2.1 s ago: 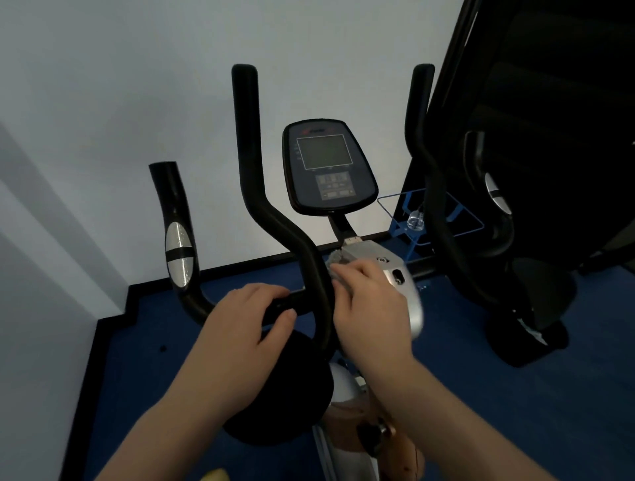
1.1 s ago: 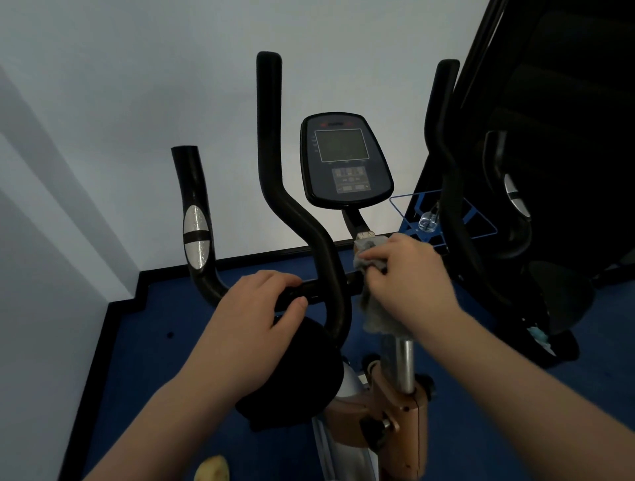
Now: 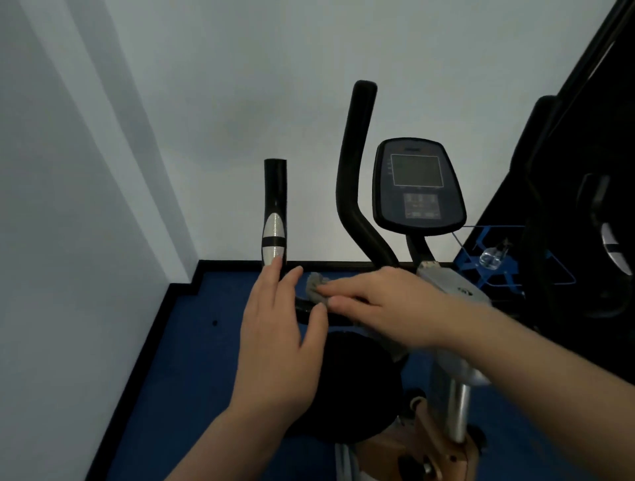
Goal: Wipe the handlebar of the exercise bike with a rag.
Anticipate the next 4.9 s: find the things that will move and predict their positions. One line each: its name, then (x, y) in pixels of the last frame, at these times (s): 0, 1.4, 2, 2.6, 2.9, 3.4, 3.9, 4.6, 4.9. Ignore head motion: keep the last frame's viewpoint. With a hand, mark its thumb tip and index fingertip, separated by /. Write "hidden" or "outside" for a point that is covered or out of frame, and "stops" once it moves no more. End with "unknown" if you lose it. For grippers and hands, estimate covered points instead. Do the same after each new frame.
grey cleaning rag: (325, 295) (279, 308) (267, 241) (267, 179) (271, 178) (268, 181) (270, 186) (285, 291) (334, 304)
left hand: (323, 302)/(302, 256) (256, 266)/(264, 231) (250, 209)/(264, 183) (256, 177)/(265, 148) (252, 180)/(262, 148) (239, 188)/(254, 159) (244, 191)/(256, 155) (275, 253)/(274, 208) (291, 271)/(278, 218)
right hand: (329, 298)/(310, 284) (267, 292)/(271, 277) (263, 212)/(264, 214) (257, 166)/(259, 147) (264, 160)/(271, 146) (267, 168)/(265, 151) (261, 181)/(268, 160) (258, 284)/(280, 295) (326, 321)/(326, 308)

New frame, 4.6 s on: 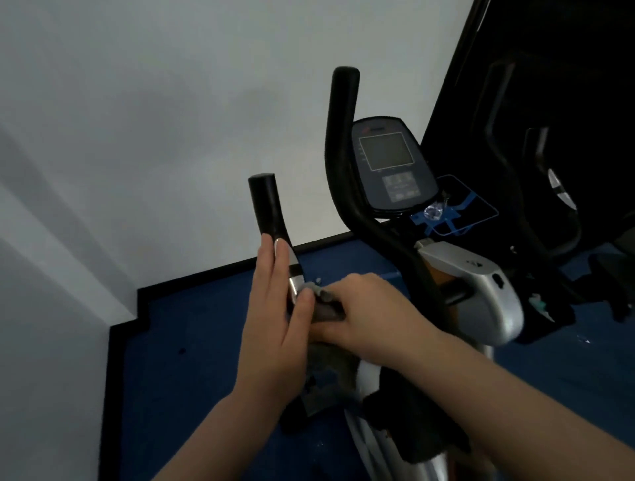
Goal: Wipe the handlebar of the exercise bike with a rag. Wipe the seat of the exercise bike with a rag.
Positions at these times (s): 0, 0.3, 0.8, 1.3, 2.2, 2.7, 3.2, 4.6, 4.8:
grey cleaning rag: (327, 325) (376, 319) (363, 317) (315, 373) hidden hidden hidden hidden hidden
left hand: (307, 288)/(284, 236) (332, 303)/(299, 248) (342, 321)/(309, 267) (269, 399)/(260, 332) unknown
right hand: (295, 328)/(323, 331) (376, 340)/(368, 325) (378, 313)/(369, 311) (305, 360)/(318, 335) unknown

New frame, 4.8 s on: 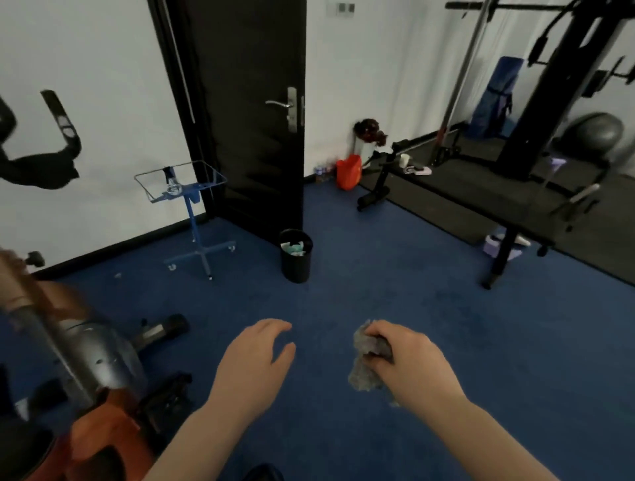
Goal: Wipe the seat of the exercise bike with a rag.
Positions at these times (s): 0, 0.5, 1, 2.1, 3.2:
grey cleaning rag: (368, 357) (324, 230) (282, 178) (217, 133) (186, 174)
left hand: (294, 339)/(292, 319) (280, 230)/(276, 221) (245, 187)/(239, 183) (193, 128)/(190, 128) (158, 163)/(154, 164)
right hand: (373, 357)/(363, 345) (323, 230)/(319, 222) (280, 177)/(276, 173) (216, 133)/(213, 131) (189, 172)/(185, 172)

